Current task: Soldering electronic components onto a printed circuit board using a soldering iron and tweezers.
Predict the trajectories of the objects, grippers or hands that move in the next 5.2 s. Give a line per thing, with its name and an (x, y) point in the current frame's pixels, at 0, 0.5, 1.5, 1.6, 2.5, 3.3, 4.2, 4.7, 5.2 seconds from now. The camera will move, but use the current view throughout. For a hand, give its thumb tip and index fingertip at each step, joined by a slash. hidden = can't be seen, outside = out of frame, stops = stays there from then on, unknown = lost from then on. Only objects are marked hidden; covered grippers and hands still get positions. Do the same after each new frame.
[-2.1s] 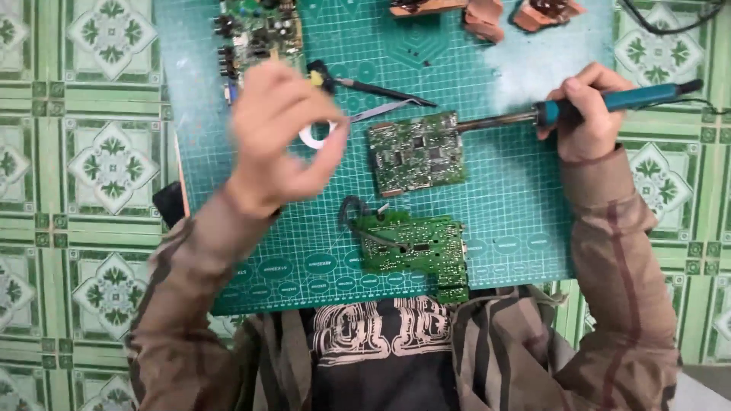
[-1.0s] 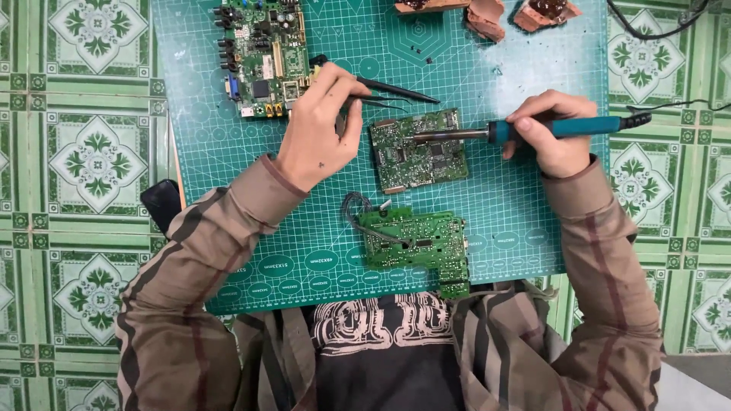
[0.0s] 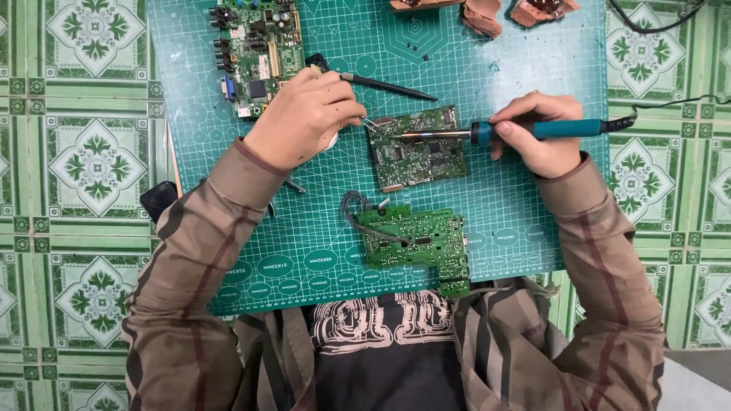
silver metal tweezers: (367, 121) (371, 121) (379, 122) (380, 122) (373, 137) (352, 107) stops
left hand: (359, 120)/(360, 114) (346, 118)/(369, 114) (360, 109)/(378, 111) (364, 110)/(379, 110) (344, 128)/(352, 134) (366, 124)/(377, 126) stops
right hand: (497, 128)/(500, 123) (495, 131)/(498, 124) (494, 130)/(498, 124) (494, 131)/(498, 122) (516, 115)/(510, 117) (492, 132)/(499, 125) stops

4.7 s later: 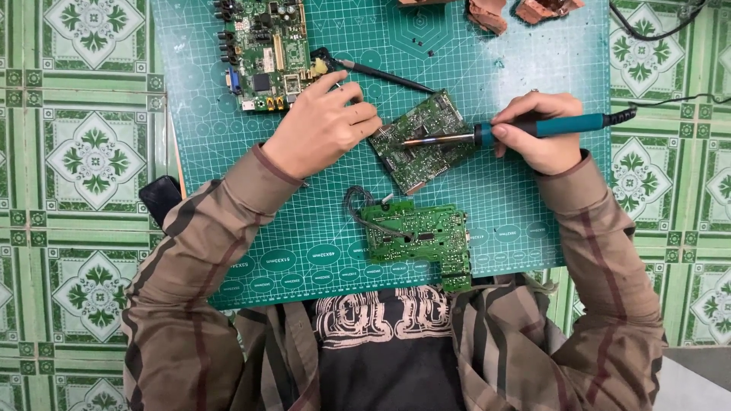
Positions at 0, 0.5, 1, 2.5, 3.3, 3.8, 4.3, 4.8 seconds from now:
silver metal tweezers: (352, 104) (351, 104) (351, 105) (367, 119) hidden hidden hidden hidden

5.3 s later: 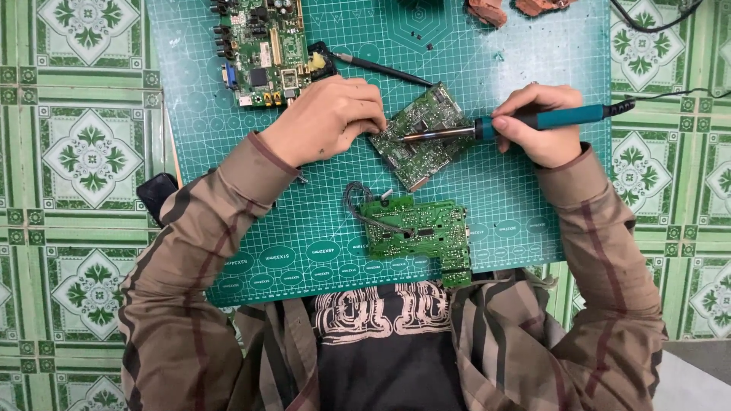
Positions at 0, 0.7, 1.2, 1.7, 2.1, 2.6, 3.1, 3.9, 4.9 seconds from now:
teal-handled soldering iron: (517, 123) (521, 123) (535, 111) (540, 105) (541, 105) (534, 109) (525, 121) stops
silver metal tweezers: hidden hidden (375, 110) (370, 102) (365, 98) (376, 122) (378, 129) hidden hidden
left hand: (374, 124)/(377, 128) (375, 125)/(376, 128) (371, 105)/(374, 108) (361, 96)/(364, 100) (358, 101)/(365, 97) (373, 122)/(377, 121) (383, 122)/(379, 126) (373, 123)/(379, 128) (370, 124)/(381, 132)
right hand: (495, 123)/(502, 116) (497, 122)/(505, 114) (521, 101)/(525, 100) (533, 91)/(537, 93) (535, 92)/(539, 94) (519, 99)/(526, 99) (507, 111)/(509, 115) (499, 118)/(507, 113) (498, 119)/(504, 114)

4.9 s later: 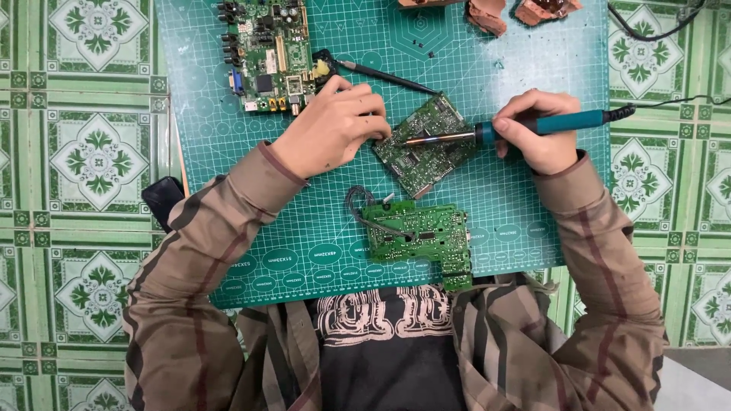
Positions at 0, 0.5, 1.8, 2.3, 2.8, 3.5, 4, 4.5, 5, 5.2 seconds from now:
teal-handled soldering iron: (517, 128) (517, 128) (517, 129) (516, 130) (515, 129) (511, 128) (514, 128) (528, 113) (521, 112) (519, 113)
silver metal tweezers: hidden hidden hidden hidden hidden (375, 133) (376, 134) (371, 113) (373, 105) (376, 106)
left hand: (370, 129)/(381, 137) (376, 129)/(378, 136) (375, 131)/(381, 135) (385, 127)/(379, 134) (384, 126)/(377, 137) (368, 133)/(376, 132) (369, 134)/(377, 133) (368, 115)/(372, 111) (369, 107)/(375, 100) (375, 109)/(378, 102)
right hand: (495, 125)/(502, 120) (494, 125)/(500, 121) (496, 127)/(501, 122) (494, 124)/(499, 127) (491, 124)/(496, 125) (491, 126)/(496, 120) (494, 124)/(500, 119) (512, 105)/(517, 105) (506, 103)/(509, 101) (504, 105)/(509, 102)

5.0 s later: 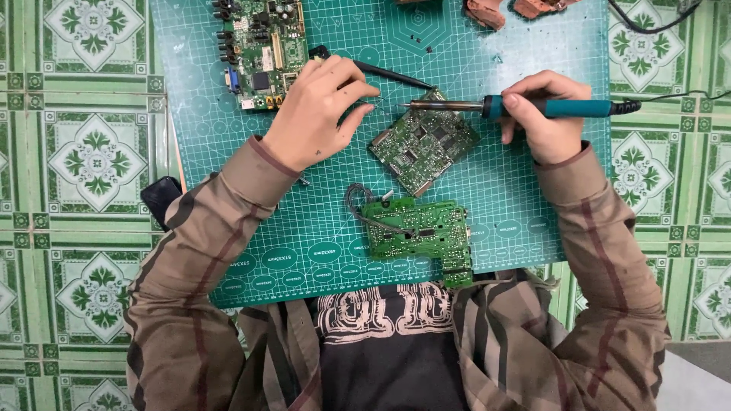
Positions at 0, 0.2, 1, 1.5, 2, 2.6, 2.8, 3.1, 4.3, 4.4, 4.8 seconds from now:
teal-handled soldering iron: (521, 107) (519, 108) (517, 110) (516, 111) (519, 110) (529, 108) (529, 109) (530, 109) (539, 109) stops
silver metal tweezers: (371, 102) (373, 103) (379, 107) (379, 108) (381, 108) (396, 120) stops
left hand: (367, 104)/(372, 96) (373, 105)/(376, 98) (373, 103)/(377, 103) (373, 103)/(377, 104) (372, 103)/(376, 104) (383, 121)/(388, 122) (377, 122)/(390, 122) (376, 122)/(394, 120) (380, 128)/(389, 127) stops
right hand: (505, 98)/(509, 96) (504, 100)/(508, 97) (502, 103)/(506, 99) (502, 103)/(506, 99) (504, 103)/(507, 99) (516, 95)/(518, 96) (516, 96)/(518, 96) (517, 97)/(517, 96) (532, 95)/(532, 97) stops

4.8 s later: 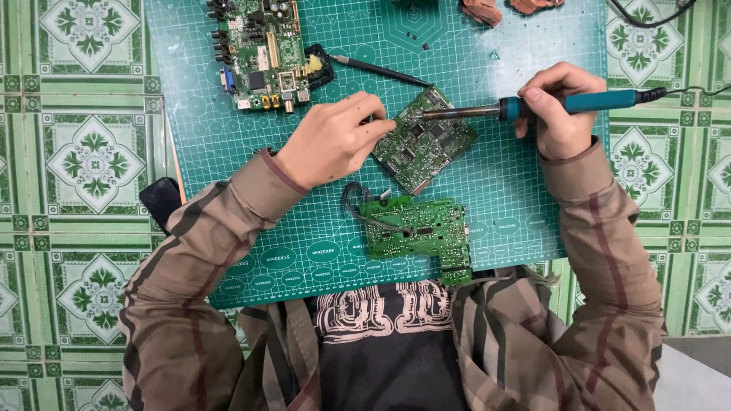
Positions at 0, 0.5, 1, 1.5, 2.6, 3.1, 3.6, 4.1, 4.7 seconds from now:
teal-handled soldering iron: (539, 105) (538, 106) (539, 106) (538, 107) (540, 105) (541, 105) (536, 111) (529, 116) (530, 114)
silver metal tweezers: (396, 120) (396, 120) (395, 121) (395, 124) (395, 133) (362, 140) (378, 130) (380, 134) (366, 114)
left hand: (378, 128)/(388, 125) (379, 127)/(386, 125) (378, 127)/(386, 128) (376, 127)/(386, 128) (389, 141)/(399, 135) (382, 144)/(392, 137) (367, 119)/(373, 124) (364, 122)/(378, 131) (363, 116)/(377, 131)
right hand: (530, 92)/(530, 94) (529, 92)/(529, 94) (529, 91)/(529, 96) (527, 91)/(526, 96) (530, 88)/(530, 93) (530, 90)/(529, 94) (523, 99)/(525, 99) (514, 108)/(516, 107) (515, 105)/(518, 105)

